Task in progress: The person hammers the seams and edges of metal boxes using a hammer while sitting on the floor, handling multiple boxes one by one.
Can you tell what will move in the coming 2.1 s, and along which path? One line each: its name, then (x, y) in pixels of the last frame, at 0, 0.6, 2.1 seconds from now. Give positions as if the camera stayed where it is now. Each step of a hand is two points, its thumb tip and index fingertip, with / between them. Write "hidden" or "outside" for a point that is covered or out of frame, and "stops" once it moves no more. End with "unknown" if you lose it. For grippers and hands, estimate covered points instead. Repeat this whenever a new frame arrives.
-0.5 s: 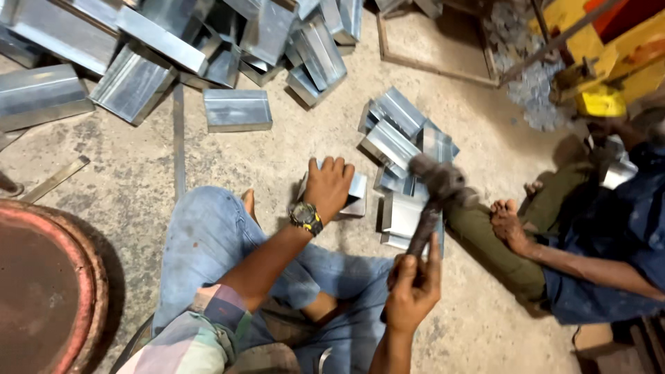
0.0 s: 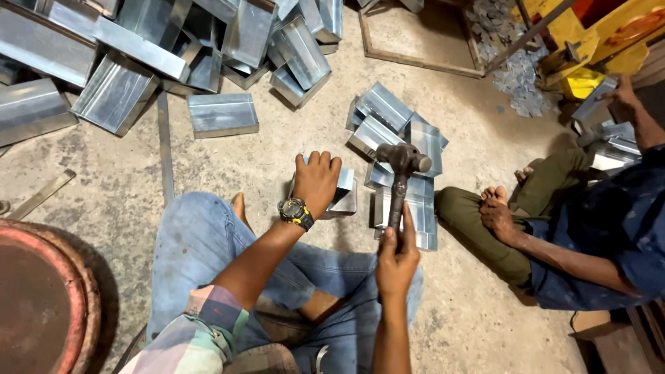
hammer: (399, 189) (388, 220) (370, 229)
sheet metal box: (332, 190) (335, 185) outside
left hand: (333, 173)/(333, 168) (309, 179)/(310, 169) (212, 18)/(176, 22)
right hand: (389, 232)/(407, 208) (380, 251)/(393, 235) (361, 246)/(374, 233)

